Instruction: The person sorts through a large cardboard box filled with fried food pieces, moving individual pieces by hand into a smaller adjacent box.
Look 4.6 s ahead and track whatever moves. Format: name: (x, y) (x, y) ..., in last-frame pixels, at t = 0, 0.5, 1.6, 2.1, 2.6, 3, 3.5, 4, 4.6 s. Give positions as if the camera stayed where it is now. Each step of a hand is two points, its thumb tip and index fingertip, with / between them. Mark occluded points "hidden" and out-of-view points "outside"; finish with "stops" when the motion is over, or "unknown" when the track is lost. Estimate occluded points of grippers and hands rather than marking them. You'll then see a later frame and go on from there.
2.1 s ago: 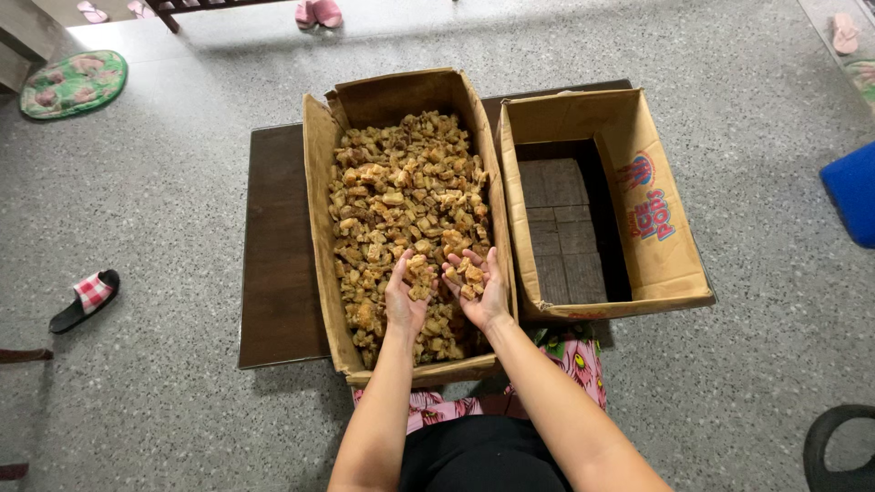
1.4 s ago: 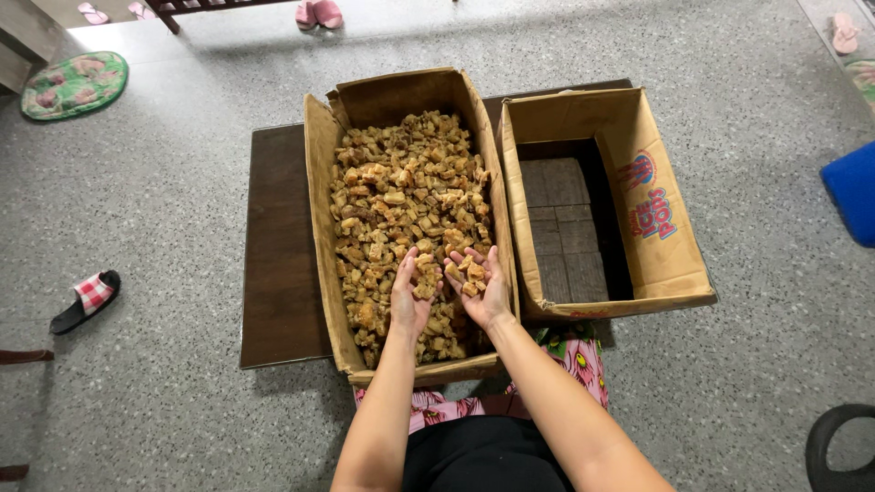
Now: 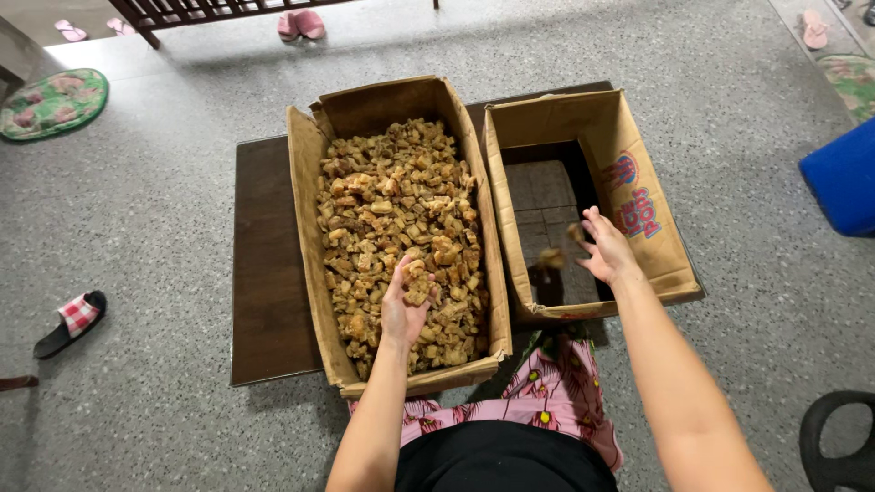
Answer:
large clump of fried pieces: (417, 280) (425, 274) (419, 282) (426, 280) (403, 282) (430, 280) (437, 270) (442, 259) (449, 261)
left hand: (396, 268)/(410, 254) (421, 277)/(413, 255) (406, 269)/(415, 258) (417, 273)/(421, 267) (388, 271)/(400, 272) (435, 291)/(421, 258) (422, 269)/(414, 254) (444, 268)/(432, 254) (451, 263)/(443, 252)
right hand: (594, 211)/(584, 212) (448, 265)/(442, 258) (455, 262)/(442, 258) (440, 270)/(432, 270) (454, 267)/(446, 270) (453, 260)/(435, 267) (460, 254)/(444, 258) (454, 254)/(449, 247) (467, 247)/(451, 251)

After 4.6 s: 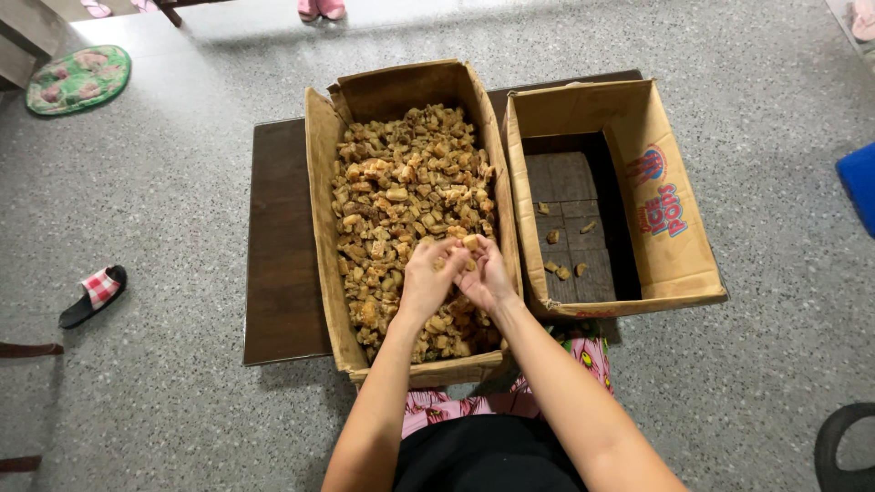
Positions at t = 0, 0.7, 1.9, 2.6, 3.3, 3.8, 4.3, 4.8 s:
large clump of fried pieces: (462, 251) (443, 251) (454, 253) (455, 253) (453, 257) (452, 260) (456, 273) (451, 270)
left hand: (464, 254)/(457, 242) (439, 257)/(437, 236) (444, 259)/(442, 231) (439, 256)/(433, 232) (421, 252)/(423, 238) (425, 243)/(438, 246) (454, 255)/(450, 259) (434, 252)/(446, 265)
right hand: (481, 238)/(464, 241) (454, 253)/(447, 242) (463, 235)/(455, 256) (474, 250)/(464, 246) (469, 242)/(458, 250) (464, 256)/(450, 249) (463, 261)/(457, 257) (461, 266)/(451, 258)

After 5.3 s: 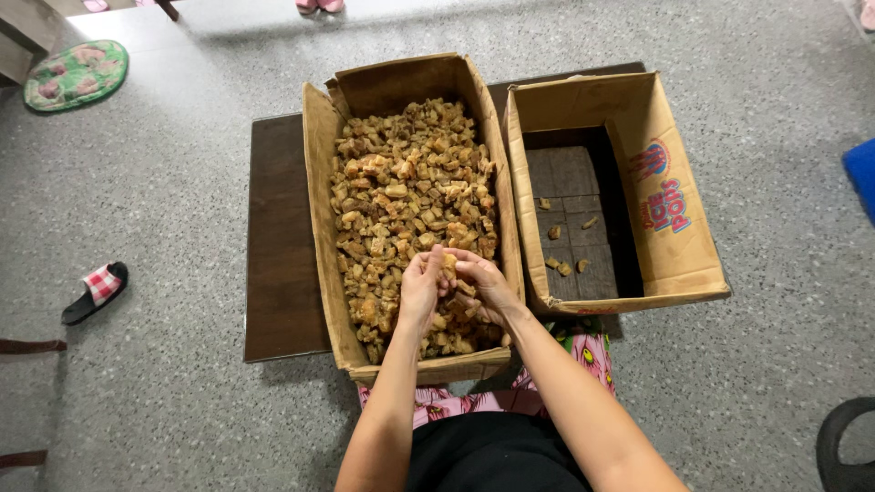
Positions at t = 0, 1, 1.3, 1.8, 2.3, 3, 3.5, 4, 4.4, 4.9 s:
large clump of fried pieces: (450, 268) (460, 265) (459, 270) (463, 286) (462, 277) (580, 239) (572, 250) stops
small clump of fried pieces: hidden hidden hidden hidden hidden hidden (458, 245) (438, 269) stops
left hand: (436, 246)/(447, 256) (460, 264)/(453, 264) (455, 265)/(456, 263) (457, 262)/(460, 253) (388, 253)/(387, 244) (429, 248)/(423, 231) (463, 263)/(455, 240) (427, 268)/(445, 242) (432, 260)/(445, 252) (427, 261)/(442, 255)
right hand: (458, 263)/(443, 253) (471, 253)/(461, 253) (468, 256)/(456, 260) (474, 258)/(458, 260) (471, 250)/(461, 255) (600, 206)/(607, 194) (490, 242)/(492, 228) (454, 265)/(443, 259) stops

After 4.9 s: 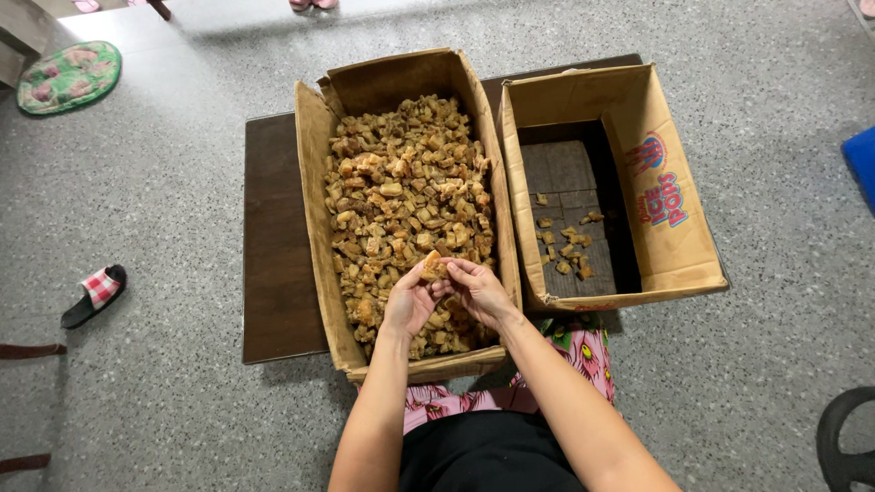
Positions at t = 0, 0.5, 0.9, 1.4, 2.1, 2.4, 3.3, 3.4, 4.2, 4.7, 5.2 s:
small clump of fried pieces: (435, 267) (435, 259) (430, 261) (429, 265) (344, 269) (319, 280) (299, 263) (302, 258) (349, 245) (381, 249) (434, 282)
golden clump of fried pieces: hidden hidden hidden hidden hidden hidden hidden hidden (353, 290) (366, 293) (395, 271)
left hand: (421, 262)/(436, 256) (434, 265)/(432, 248) (432, 268)/(430, 250) (432, 271)/(428, 254) (333, 266)/(340, 257) (301, 269)/(310, 261) (283, 259)/(288, 254) (294, 258)/(294, 251) (354, 298)/(345, 290) (353, 299)/(347, 289) (373, 280)/(378, 265)
right hand: (453, 264)/(438, 261) (445, 271)/(444, 259) (447, 269)/(443, 263) (444, 256)/(437, 254) (358, 256)/(351, 254) (338, 261)/(330, 258) (324, 240)/(320, 233) (322, 240)/(320, 231) (355, 209)/(350, 220) (380, 210)/(377, 225) (416, 261)/(412, 256)

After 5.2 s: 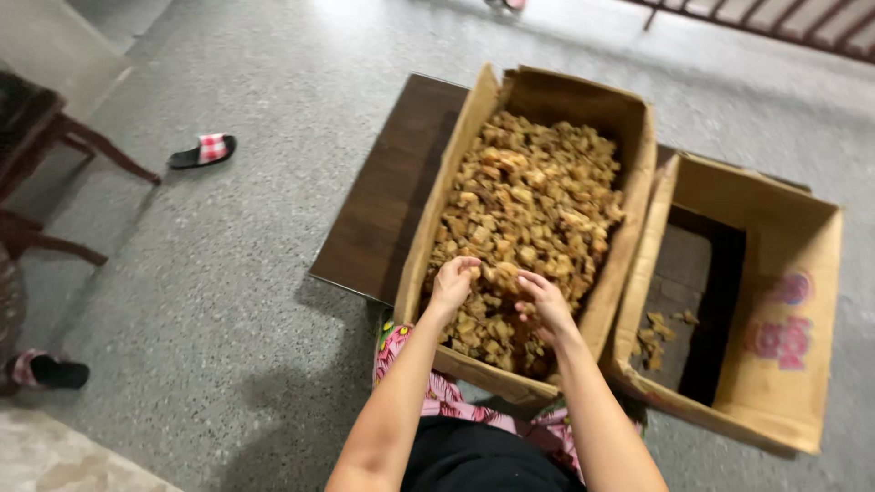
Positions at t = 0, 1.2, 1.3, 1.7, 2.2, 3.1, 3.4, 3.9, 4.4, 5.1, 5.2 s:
small clump of fried pieces: (530, 303) (552, 310) (552, 311) (557, 301) (574, 307) (639, 315) (700, 330) (691, 344) stops
golden clump of fried pieces: (489, 275) (540, 285) (541, 285) (542, 288) (564, 288) (642, 313) (704, 323) hidden hidden hidden hidden
orange-brown clump of fried pieces: hidden hidden hidden hidden hidden hidden (511, 288) (520, 287) (550, 286) (533, 289) (530, 287)
left hand: (467, 272)/(477, 262) (534, 278)/(539, 270) (533, 276)/(538, 267) (525, 266)/(532, 256) (551, 279)/(558, 271) (537, 272)/(536, 274) (513, 272)/(507, 258) (523, 294)/(509, 274) (550, 279)/(553, 270) (533, 278)/(517, 264) (538, 283)/(520, 269)
right hand: (520, 277)/(514, 270) (553, 287)/(545, 283) (560, 285)/(547, 283) (565, 278)/(555, 272) (589, 282)/(579, 271) (657, 295)/(640, 302) (724, 312)/(715, 314) (586, 290)/(583, 281) (571, 292)/(560, 288) (570, 297)/(560, 293) (550, 298)/(544, 293)

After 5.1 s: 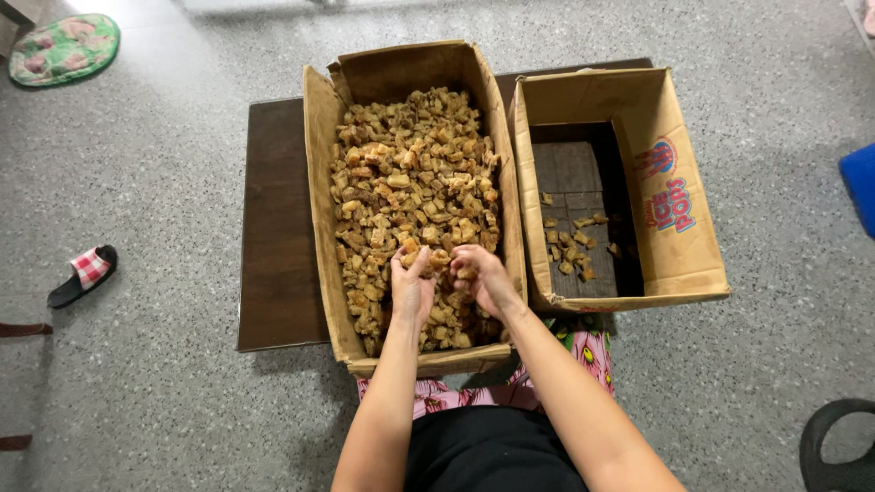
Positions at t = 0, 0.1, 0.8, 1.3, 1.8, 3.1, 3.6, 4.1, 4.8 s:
orange-brown clump of fried pieces: (429, 260) (427, 258) (435, 261) (447, 264) (439, 268) (434, 262) (438, 264) (424, 257) (455, 270)
left hand: (423, 251)/(408, 242) (430, 252)/(414, 245) (432, 253)/(430, 250) (455, 263)/(456, 260) (421, 260)/(427, 247) (422, 255)/(436, 254) (426, 255)/(433, 249) (420, 256)/(422, 248) (438, 265)/(447, 262)
right hand: (462, 252)/(454, 252) (446, 261)/(443, 258) (458, 256)/(446, 244) (477, 246)/(456, 243) (466, 250)/(455, 253) (452, 259)/(444, 261) (463, 261)/(454, 256) (460, 258)/(463, 247) (470, 245)/(452, 251)

